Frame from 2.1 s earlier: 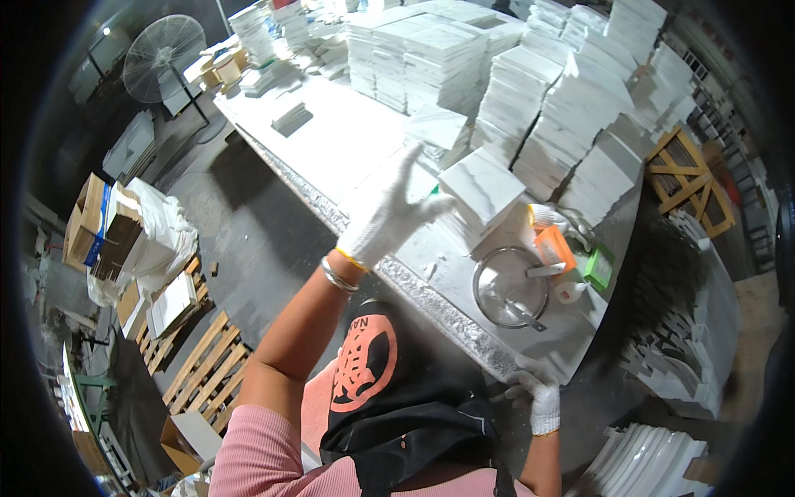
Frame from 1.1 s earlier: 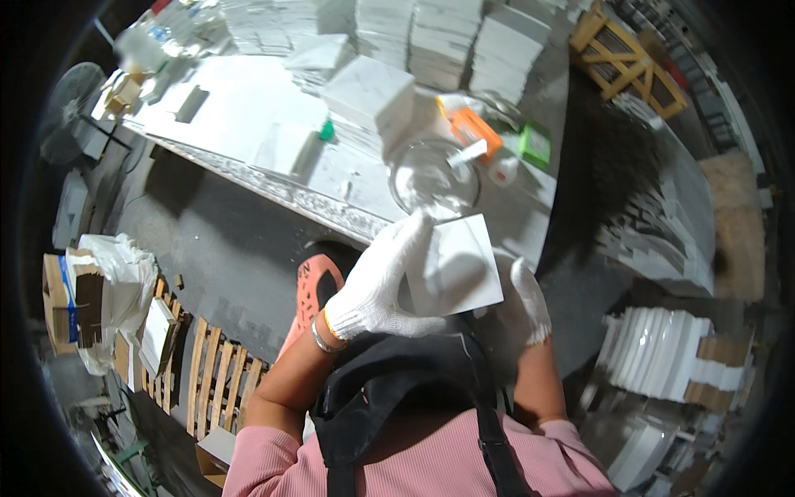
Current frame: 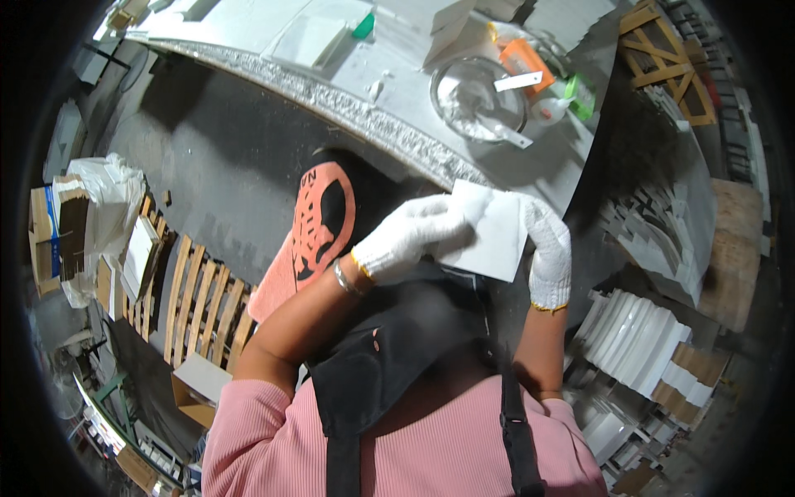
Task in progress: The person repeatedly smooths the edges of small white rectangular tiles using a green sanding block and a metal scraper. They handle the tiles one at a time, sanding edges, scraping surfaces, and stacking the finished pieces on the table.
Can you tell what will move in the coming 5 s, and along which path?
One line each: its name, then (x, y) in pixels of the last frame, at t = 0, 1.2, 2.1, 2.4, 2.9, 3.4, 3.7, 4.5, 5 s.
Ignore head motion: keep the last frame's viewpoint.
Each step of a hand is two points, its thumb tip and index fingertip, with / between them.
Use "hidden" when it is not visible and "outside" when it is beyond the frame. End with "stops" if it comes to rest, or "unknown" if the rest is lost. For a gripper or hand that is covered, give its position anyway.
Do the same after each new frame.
white marble tile with grey vein: (482, 231) (475, 226) (466, 229) (473, 240) (468, 235) (500, 218) (541, 203) stops
green sanding block: (579, 97) (579, 97) (579, 97) (579, 97) (579, 97) (579, 97) (579, 97) (573, 224) (562, 240)
left hand: (462, 223)/(472, 216) (455, 217)/(469, 205) (451, 231)/(465, 208) (454, 245)/(469, 216) (457, 245)/(470, 220) (492, 213)/(497, 199) (544, 200)/(539, 183) (525, 226)/(546, 169) (528, 223)/(549, 171)
right hand: (530, 210)/(514, 199) (506, 204)/(520, 174) (518, 221)/(525, 181) (522, 185)/(531, 154) (514, 193)/(527, 167) (582, 184)/(594, 168) (573, 108)/(594, 94) (570, 239)/(588, 213) (547, 244)/(580, 222)

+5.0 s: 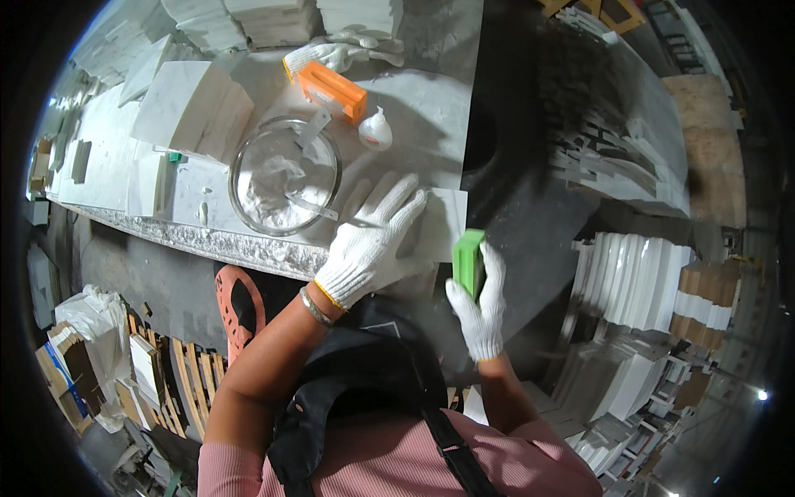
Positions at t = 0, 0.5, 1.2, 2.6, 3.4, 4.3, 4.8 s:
green sanding block: (468, 262) (473, 220) (472, 192) (480, 216) (475, 269) (490, 251) (469, 212)
left hand: (419, 260)/(420, 193) (420, 259)/(419, 191) (421, 256)/(420, 189) (438, 268)/(447, 208) (438, 271)/(447, 212) (428, 267)/(435, 200) (422, 273)/(428, 203)
right hand: (451, 272)/(485, 232) (459, 238)/(489, 200) (460, 211)/(487, 175) (464, 233)/(497, 196) (454, 277)/(491, 236) (500, 258)/(493, 224) (458, 228)/(483, 188)

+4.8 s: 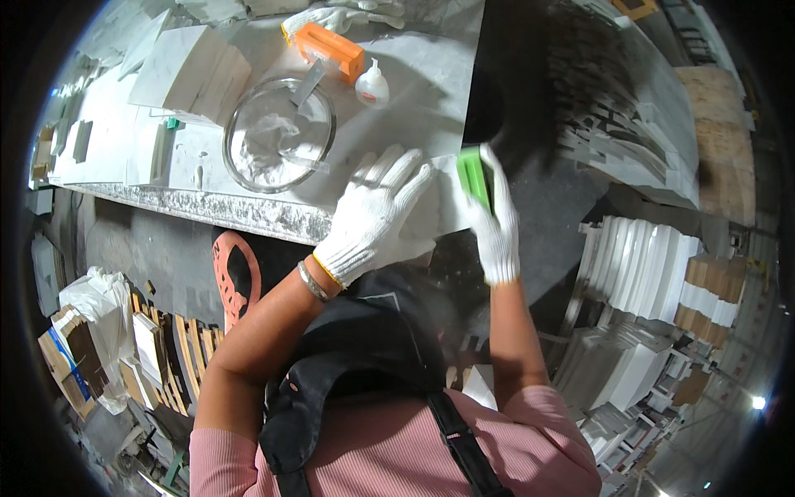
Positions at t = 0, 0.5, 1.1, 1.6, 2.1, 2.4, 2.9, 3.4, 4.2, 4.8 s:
green sanding block: (473, 179) (493, 225) (487, 177) (490, 154) (490, 148) (483, 217) (489, 218) (485, 212) (487, 70) (446, 57)
left hand: (422, 239)/(430, 166) (426, 238)/(448, 171) (428, 238)/(448, 171) (429, 238)/(451, 170) (429, 239)/(452, 169) (427, 241)/(448, 171) (427, 240)/(449, 171) (426, 237)/(446, 172) (431, 237)/(451, 170) (434, 239)/(447, 163)
right hand: (462, 195)/(489, 154) (484, 234)/(504, 194) (471, 196)/(501, 158) (474, 173)/(502, 138) (472, 166)/(502, 129) (466, 228)/(501, 184) (467, 238)/(499, 195) (463, 226)/(499, 180) (472, 82)/(502, 48) (469, 207)/(470, 193)

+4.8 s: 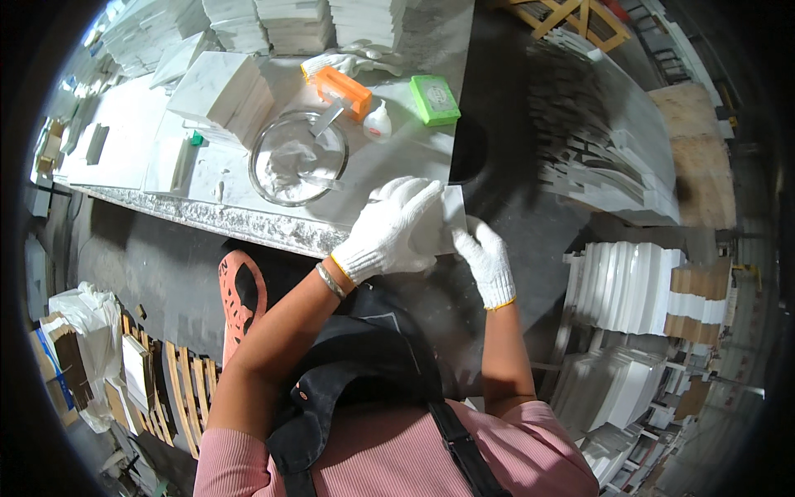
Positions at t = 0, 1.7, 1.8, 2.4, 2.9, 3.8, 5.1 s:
white marble tile with grey vein: (436, 221) (427, 259) (428, 258) (472, 253) (430, 247) (164, 153) (164, 153)
left hand: (427, 256)/(436, 188) (398, 260)/(412, 252) (394, 256)/(408, 250) (394, 288)/(407, 265) (329, 260)/(349, 243) (165, 183)/(170, 182) (250, 139)/(179, 108)
right hand: (456, 228)/(456, 218) (474, 272)/(448, 263) (465, 271)/(443, 262) (493, 281)/(497, 260) (458, 274)/(459, 240) (364, 238)/(364, 216) (327, 125)/(322, 100)

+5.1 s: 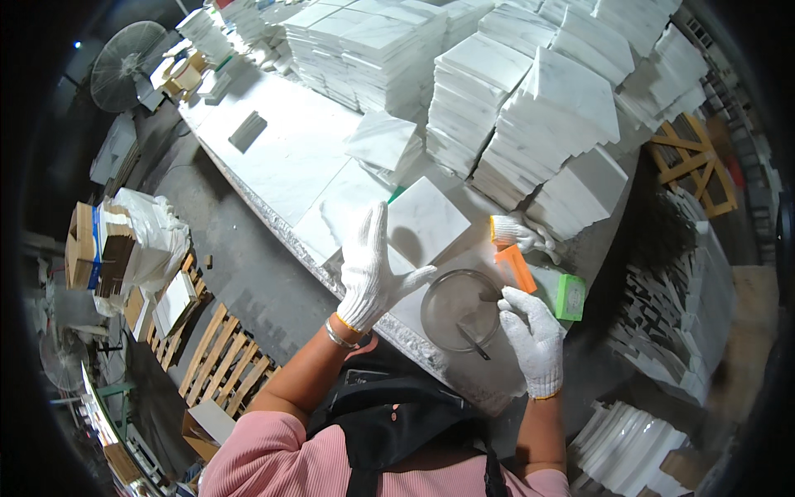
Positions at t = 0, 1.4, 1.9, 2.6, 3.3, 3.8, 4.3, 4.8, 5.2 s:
white marble tile: (424, 220) (436, 246) stops
flat metal scraper: (473, 343) (473, 343) (479, 322) (487, 288) (479, 282) (482, 273) (475, 299) (472, 334) (472, 334)
left hand: (434, 274)/(378, 204) (403, 292)/(436, 210) (401, 286)/(427, 211) (405, 284)/(428, 215) stops
right hand: (503, 314)/(508, 291) (490, 347)/(499, 343) (481, 332)/(487, 322) (499, 307)/(501, 294) (494, 304)/(497, 289) (498, 290)/(498, 276) (488, 315)/(490, 300) (489, 332)/(509, 329) (526, 324)/(544, 311)

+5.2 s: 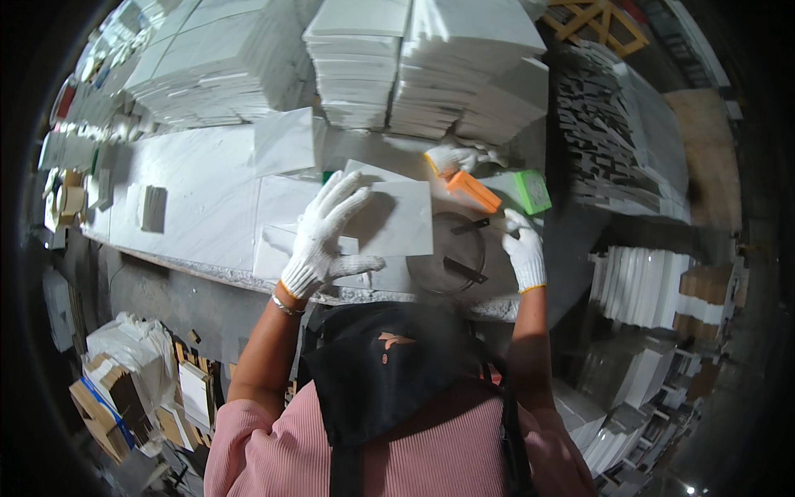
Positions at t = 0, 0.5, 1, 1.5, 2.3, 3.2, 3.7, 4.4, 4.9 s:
white marble tile: (393, 219) (391, 220) (391, 221) (393, 221) (393, 221) (390, 220) (391, 232) (406, 244) (411, 240)
small white glue bottle: (512, 224) (486, 234) (471, 235) (472, 235) (468, 228) (521, 234) (514, 238) stops
left hand: (381, 263)/(366, 190) (381, 264)/(367, 192) (381, 264)/(367, 193) (382, 264)/(368, 193) (383, 264)/(368, 193) (381, 266)/(376, 182) (377, 269)/(391, 205) (403, 269)/(424, 226) (410, 261)/(428, 235)
right hand: (499, 231)/(509, 210) (475, 247)/(482, 217) (461, 247)/(465, 229) (463, 248)/(465, 226) (464, 240)/(464, 221) (513, 243)/(520, 232) (503, 269)/(507, 259) (466, 259)/(469, 250) (481, 273)/(477, 259)

